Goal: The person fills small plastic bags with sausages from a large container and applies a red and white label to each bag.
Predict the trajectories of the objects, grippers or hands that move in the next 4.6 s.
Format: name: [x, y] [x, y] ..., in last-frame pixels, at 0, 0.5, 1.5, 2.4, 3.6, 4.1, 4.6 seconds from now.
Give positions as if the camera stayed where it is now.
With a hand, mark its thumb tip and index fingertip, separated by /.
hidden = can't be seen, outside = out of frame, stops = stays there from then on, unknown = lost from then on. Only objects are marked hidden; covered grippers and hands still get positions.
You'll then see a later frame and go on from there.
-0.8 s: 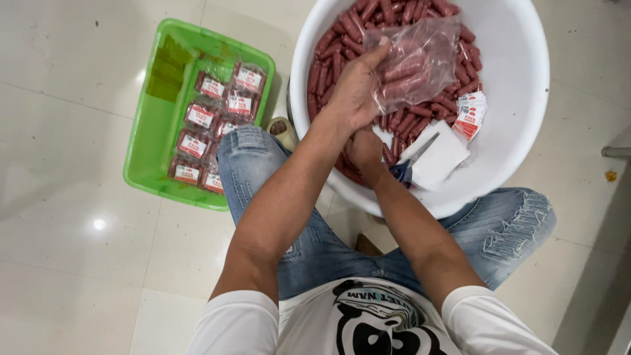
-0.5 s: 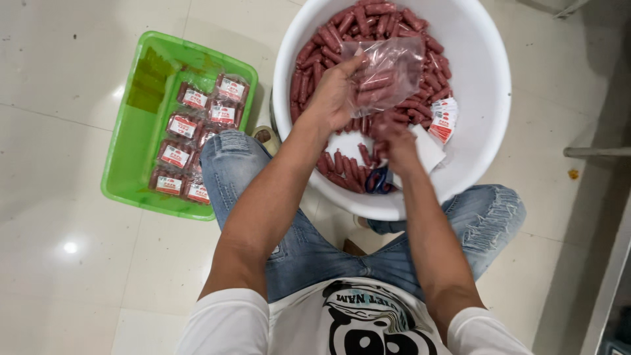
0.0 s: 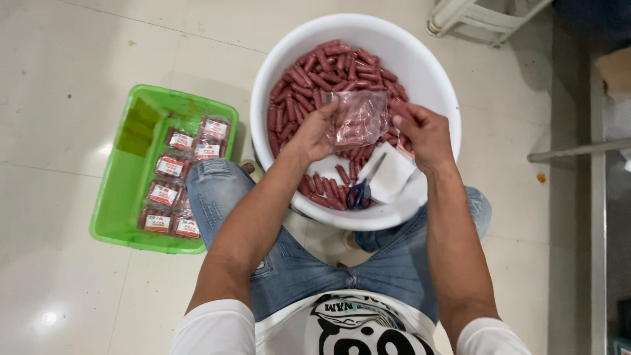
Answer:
clear plastic bag of sausages: [357, 118] [358, 112] [343, 95] [361, 112] [342, 80] [354, 92] [369, 122]
handful of red sausages: [402, 111] [364, 109] hidden hidden hidden hidden hidden
red and white label: [404, 128] [404, 128] [404, 128] hidden [408, 134] [434, 94] [394, 117]
left hand: [338, 100]/[353, 108] [338, 86]/[360, 88] [337, 90]/[340, 86] [366, 102]/[363, 100] [327, 70]/[337, 69] [335, 73]/[350, 79] [367, 103]/[368, 110]
right hand: [394, 118]/[396, 107] [386, 99]/[387, 110] [373, 128]/[374, 116] [386, 86]/[368, 106] [412, 141]/[416, 138] [431, 92]/[433, 104] [398, 118]/[403, 124]

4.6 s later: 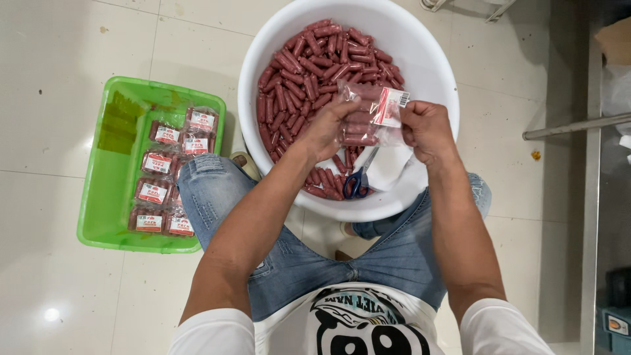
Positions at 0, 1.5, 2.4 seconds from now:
clear plastic bag of sausages: [365, 115] [361, 100] [375, 131]
red and white label: [390, 107] [351, 106] [369, 145]
left hand: [363, 97]/[364, 103] [352, 91]/[352, 84] [366, 118]/[366, 110]
right hand: [394, 109]/[400, 115] [391, 114]/[434, 90] [399, 112]/[403, 112]

